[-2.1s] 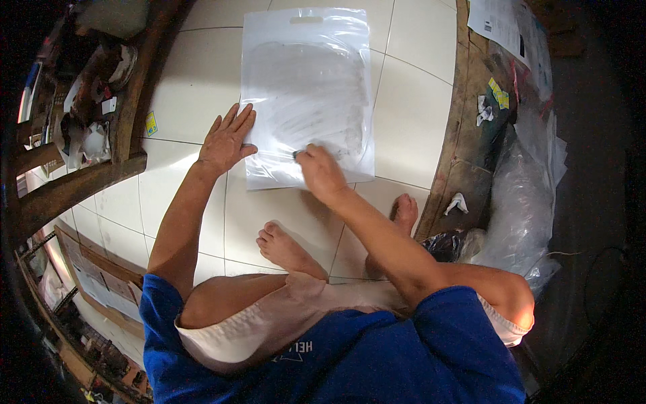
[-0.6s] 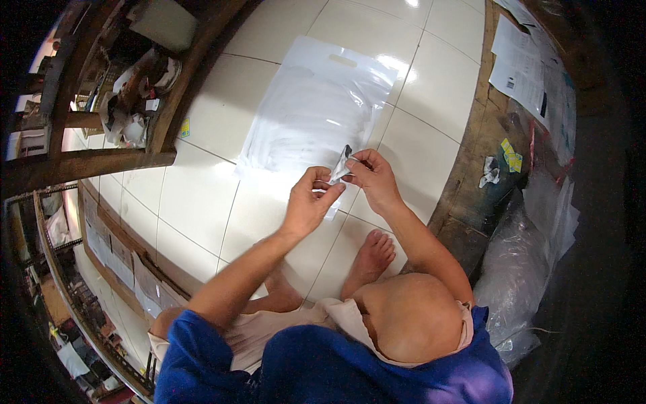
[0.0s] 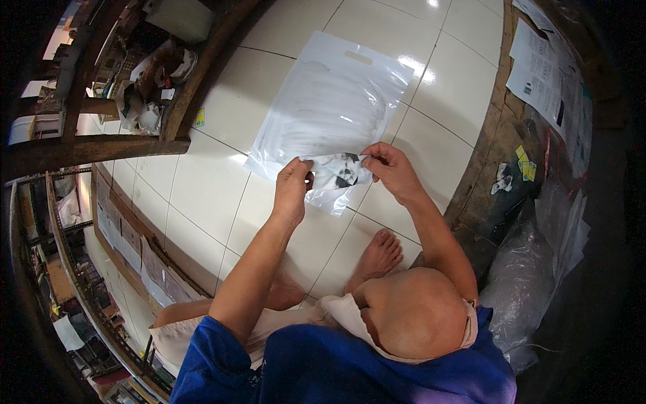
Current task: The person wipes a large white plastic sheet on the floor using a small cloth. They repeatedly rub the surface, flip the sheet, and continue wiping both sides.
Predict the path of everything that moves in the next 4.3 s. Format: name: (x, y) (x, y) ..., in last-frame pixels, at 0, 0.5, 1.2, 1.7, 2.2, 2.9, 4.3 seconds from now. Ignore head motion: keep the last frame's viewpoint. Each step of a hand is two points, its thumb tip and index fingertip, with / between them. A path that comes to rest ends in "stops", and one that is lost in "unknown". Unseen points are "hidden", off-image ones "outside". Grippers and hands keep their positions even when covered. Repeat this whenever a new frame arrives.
small stained white cloth: (336, 171) (339, 162) (337, 164) (339, 165) (343, 183) (331, 182) (348, 178)
left hand: (310, 160)/(314, 167) (330, 156)/(324, 165) (324, 151)/(319, 166) (311, 160)/(306, 151) (337, 180)/(334, 172) (319, 174)/(324, 172) (335, 214)/(307, 188)
right hand: (365, 161)/(363, 157) (336, 172)/(344, 151) (336, 171)/(349, 154) (338, 175)/(342, 172) (350, 175)/(348, 175) (341, 197)/(344, 197) (351, 185)/(351, 184)

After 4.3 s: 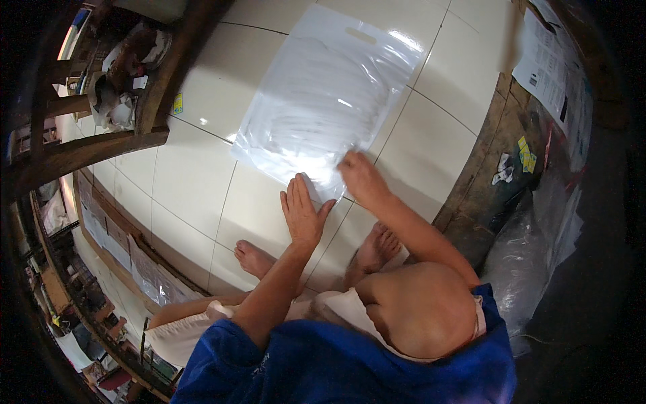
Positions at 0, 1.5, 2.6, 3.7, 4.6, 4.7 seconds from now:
small stained white cloth: (343, 165) (376, 87) (369, 69) (354, 60) (322, 87) (331, 71)
right hand: (346, 173)/(346, 171) (371, 98)/(373, 98) (362, 84)/(363, 81) (350, 67)/(353, 68) (322, 95)/(323, 92) (331, 78)/(331, 75)

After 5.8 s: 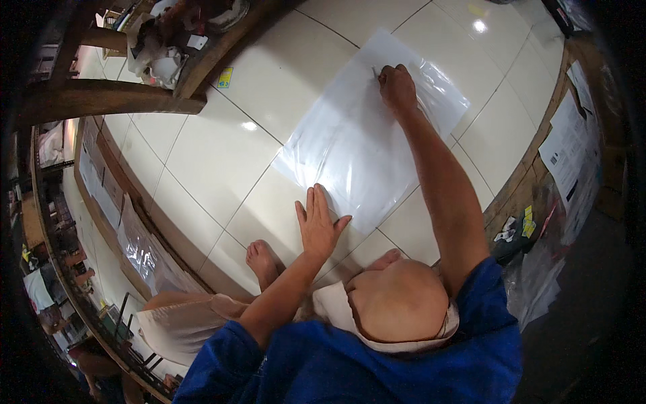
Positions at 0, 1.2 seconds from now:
small stained white cloth: (382, 76) (479, 235)
left hand: (349, 218)/(318, 188) (300, 174)/(299, 154)
right hand: (383, 77)/(384, 77) (482, 243)/(480, 241)

